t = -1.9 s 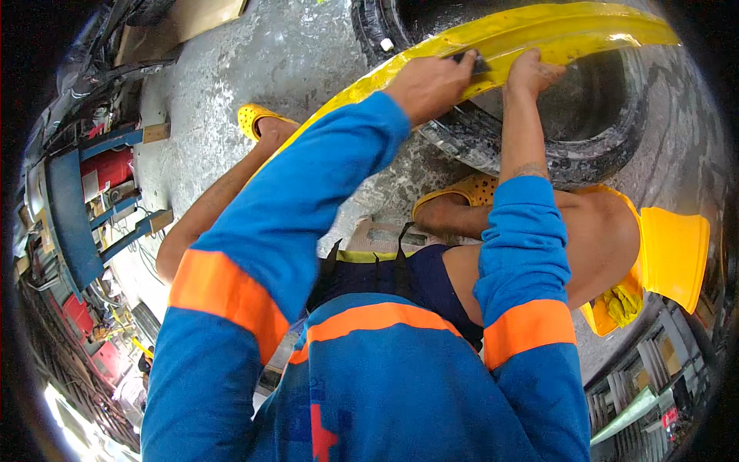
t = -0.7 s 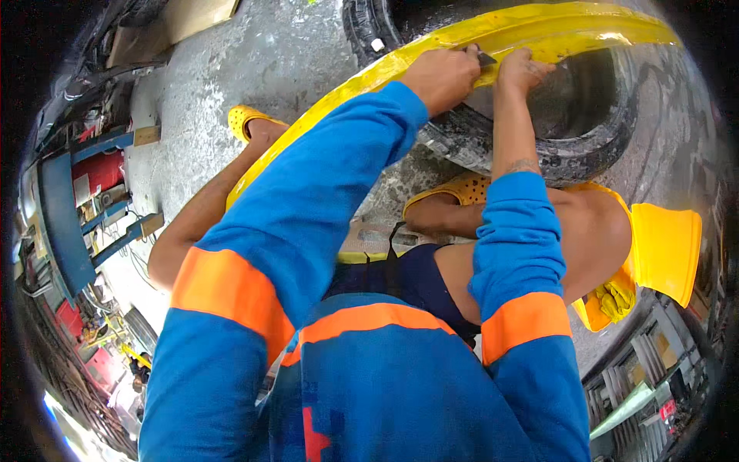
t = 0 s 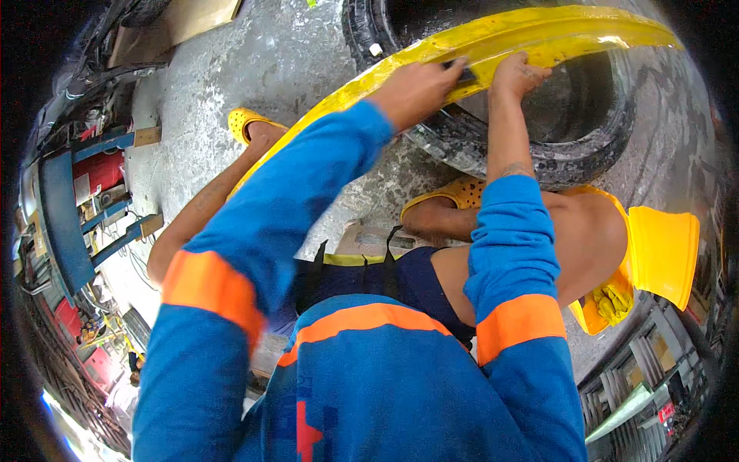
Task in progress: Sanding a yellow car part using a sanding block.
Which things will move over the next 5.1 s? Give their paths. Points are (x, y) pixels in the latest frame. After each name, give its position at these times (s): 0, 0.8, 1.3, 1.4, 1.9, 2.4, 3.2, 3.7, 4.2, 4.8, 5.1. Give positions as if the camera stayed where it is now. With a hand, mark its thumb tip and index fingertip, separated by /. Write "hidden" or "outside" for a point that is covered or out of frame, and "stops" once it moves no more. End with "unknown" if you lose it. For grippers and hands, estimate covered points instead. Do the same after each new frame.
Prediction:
long curved yellow car part: (439, 54) (436, 55) (437, 66) (436, 73) (442, 71) (442, 65) (435, 76) (412, 73) (445, 75) (443, 78) (417, 86)
black sandpaper piece: (463, 75) (460, 77) (435, 93) (396, 112) (334, 51) (309, 108) (370, 81) (497, 29) (437, 100) (431, 107) (421, 113)
left hand: (437, 95)/(458, 64) (424, 101)/(451, 70) (416, 107)/(442, 77) (400, 119)/(426, 86) (331, 83)/(333, 87) (298, 117)/(306, 134) (365, 88)/(380, 76) (493, 31)/(493, 30) (427, 111)/(446, 83) (411, 125)/(436, 91) (376, 147)/(399, 116)
right hand: (524, 55)/(545, 66) (524, 54)/(545, 64) (526, 55)/(547, 66) (526, 55)/(547, 67) (538, 43)/(562, 68) (614, 226)/(608, 225) (620, 252)/(616, 241) (524, 35)/(519, 49) (474, 15)/(480, 17) (467, 12)/(483, 20) (468, 10)/(489, 24)

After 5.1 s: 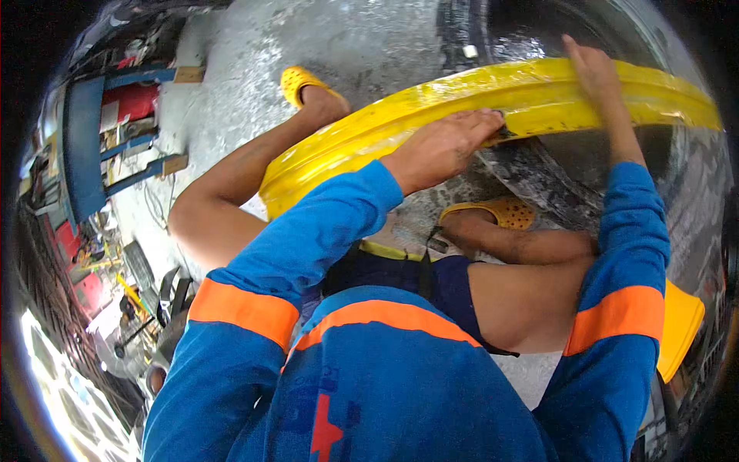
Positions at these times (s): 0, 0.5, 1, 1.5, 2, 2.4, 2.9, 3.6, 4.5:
long curved yellow car part: (491, 96) (483, 102) (480, 94) (488, 94) (500, 86) (496, 86) (494, 77) (465, 97) (486, 84)
black sandpaper piece: (500, 131) (434, 142) (379, 137) (382, 132) (499, 109) (502, 108) (507, 107) (329, 154) (355, 154)
left hand: (445, 149)/(478, 126) (400, 157)/(436, 128) (371, 148)/(397, 122) (378, 148)/(406, 115) (476, 123)/(509, 97) (461, 124)/(490, 100) (457, 119)/(492, 98) (304, 179)/(322, 154) (326, 153)/(351, 132)
right hand: (563, 41)/(575, 59) (568, 35)/(582, 56) (571, 28)/(586, 52) (568, 30)/(585, 51) (563, 34)/(575, 46) (562, 33)/(574, 40) (562, 34)/(573, 40) (571, 37)/(585, 45) (374, 151)/(379, 135)

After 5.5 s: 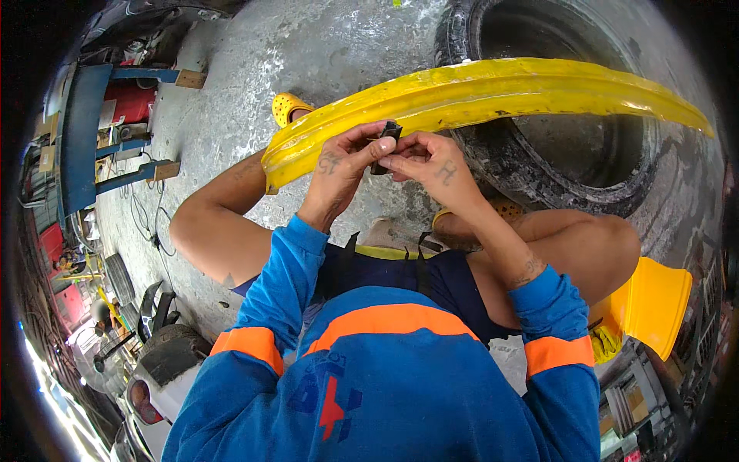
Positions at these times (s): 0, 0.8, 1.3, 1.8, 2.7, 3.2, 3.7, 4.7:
long curved yellow car part: (485, 90) (485, 90) (485, 90) (485, 90) (485, 90) (485, 90) (485, 90) (458, 96)
black sandpaper piece: (387, 144) (393, 143) (390, 142) (394, 143) (394, 139) (392, 139) (386, 155) (340, 121)
left hand: (388, 144)/(388, 128) (387, 156)/(385, 151) (388, 149)/(385, 145) (391, 130)/(384, 136) (390, 153)/(379, 127) (374, 125)/(387, 124) (386, 149)/(387, 142) (337, 132)/(336, 120)
right hand: (387, 159)/(391, 152) (407, 141)/(402, 131) (411, 139)/(405, 128) (407, 143)/(402, 130) (414, 131)/(412, 128) (412, 133)/(411, 122) (411, 144)/(408, 131) (571, 48)/(577, 41)

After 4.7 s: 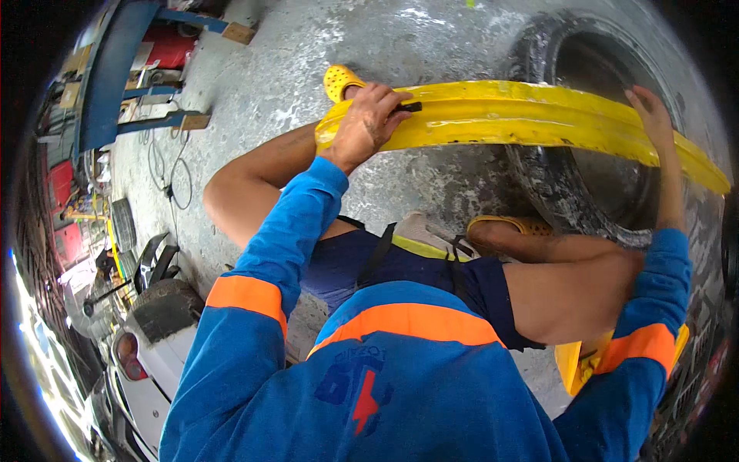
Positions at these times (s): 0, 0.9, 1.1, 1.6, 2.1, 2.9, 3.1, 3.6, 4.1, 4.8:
long curved yellow car part: (525, 113) (542, 120) (542, 118) (545, 116) (512, 111) (504, 111) (525, 113) (494, 114) (491, 114) (540, 116)
black sandpaper piece: (409, 107) (510, 108) (440, 107) (388, 112) (371, 114) (425, 116) (364, 130) (315, 108) (318, 107) (310, 118)
small white block: hidden hidden hidden hidden hidden hidden hidden hidden (365, 121) (532, 55)
left hand: (403, 118)/(405, 106) (490, 112)/(501, 105) (450, 110)/(461, 101) (392, 118)/(396, 110) (365, 124)/(367, 117) (418, 122)/(417, 115) (377, 132)/(376, 124) (315, 98)/(315, 102) (314, 98)/(311, 102) (307, 107)/(305, 109)
right hand: (632, 95)/(637, 89) (629, 138)/(632, 113) (630, 140)/(633, 114) (575, 74)/(577, 67) (549, 83)/(561, 79) (549, 83)/(561, 86) (548, 85)/(561, 86) (491, 66)/(500, 64) (368, 126)/(373, 121) (520, 55)/(532, 48)

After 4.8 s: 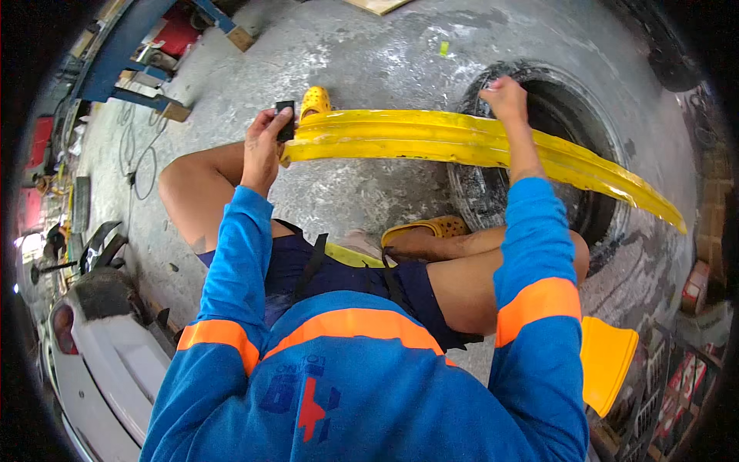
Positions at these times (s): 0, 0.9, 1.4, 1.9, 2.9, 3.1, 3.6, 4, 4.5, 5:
long curved yellow car part: (479, 140) (444, 137) (457, 151) (452, 159) (441, 162) (439, 162) (439, 165) stops
black sandpaper piece: (285, 120) (312, 144) (335, 131) (309, 142) (294, 123) (311, 138) (273, 153) (284, 156) (286, 148) (280, 160)
left hand: (286, 109)/(283, 111) (316, 148)/(318, 141) (324, 136)/(326, 130) (322, 146)/(326, 139) (307, 127)/(306, 123) (311, 141)/(313, 136) (277, 156)/(273, 156) (287, 159)/(281, 158) (288, 153)/(283, 152) (291, 154)/(287, 153)
right hand: (473, 95)/(485, 90) (508, 107)/(517, 96) (524, 117)/(535, 137) (525, 125)/(536, 138) (529, 130)/(540, 140) (526, 132)/(537, 138) (529, 139)/(539, 139) (533, 138)/(542, 143) stops

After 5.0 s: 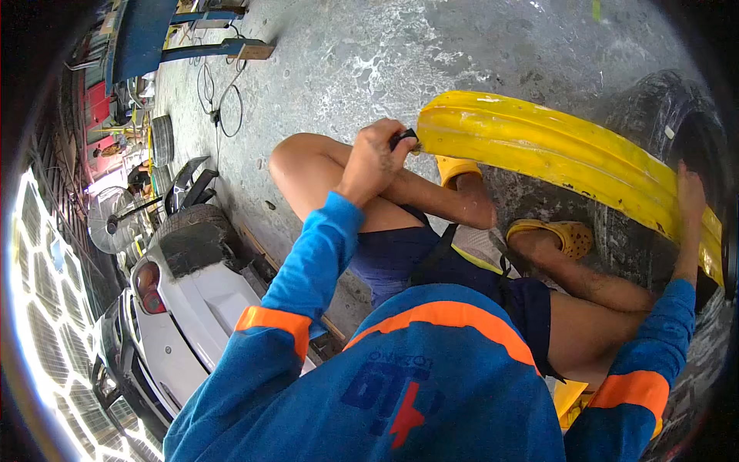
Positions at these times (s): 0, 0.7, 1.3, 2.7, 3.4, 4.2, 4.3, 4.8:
black sandpaper piece: (404, 139) (427, 110) (413, 117) (436, 108) (427, 107) (444, 107) (420, 110) (426, 109)
left hand: (419, 133)/(414, 129) (427, 121)/(425, 115) (418, 122)/(419, 116) (431, 119)/(430, 113) (426, 118)/(425, 111) (437, 117)/(438, 111) (431, 115)/(432, 108) (416, 118)/(416, 113)

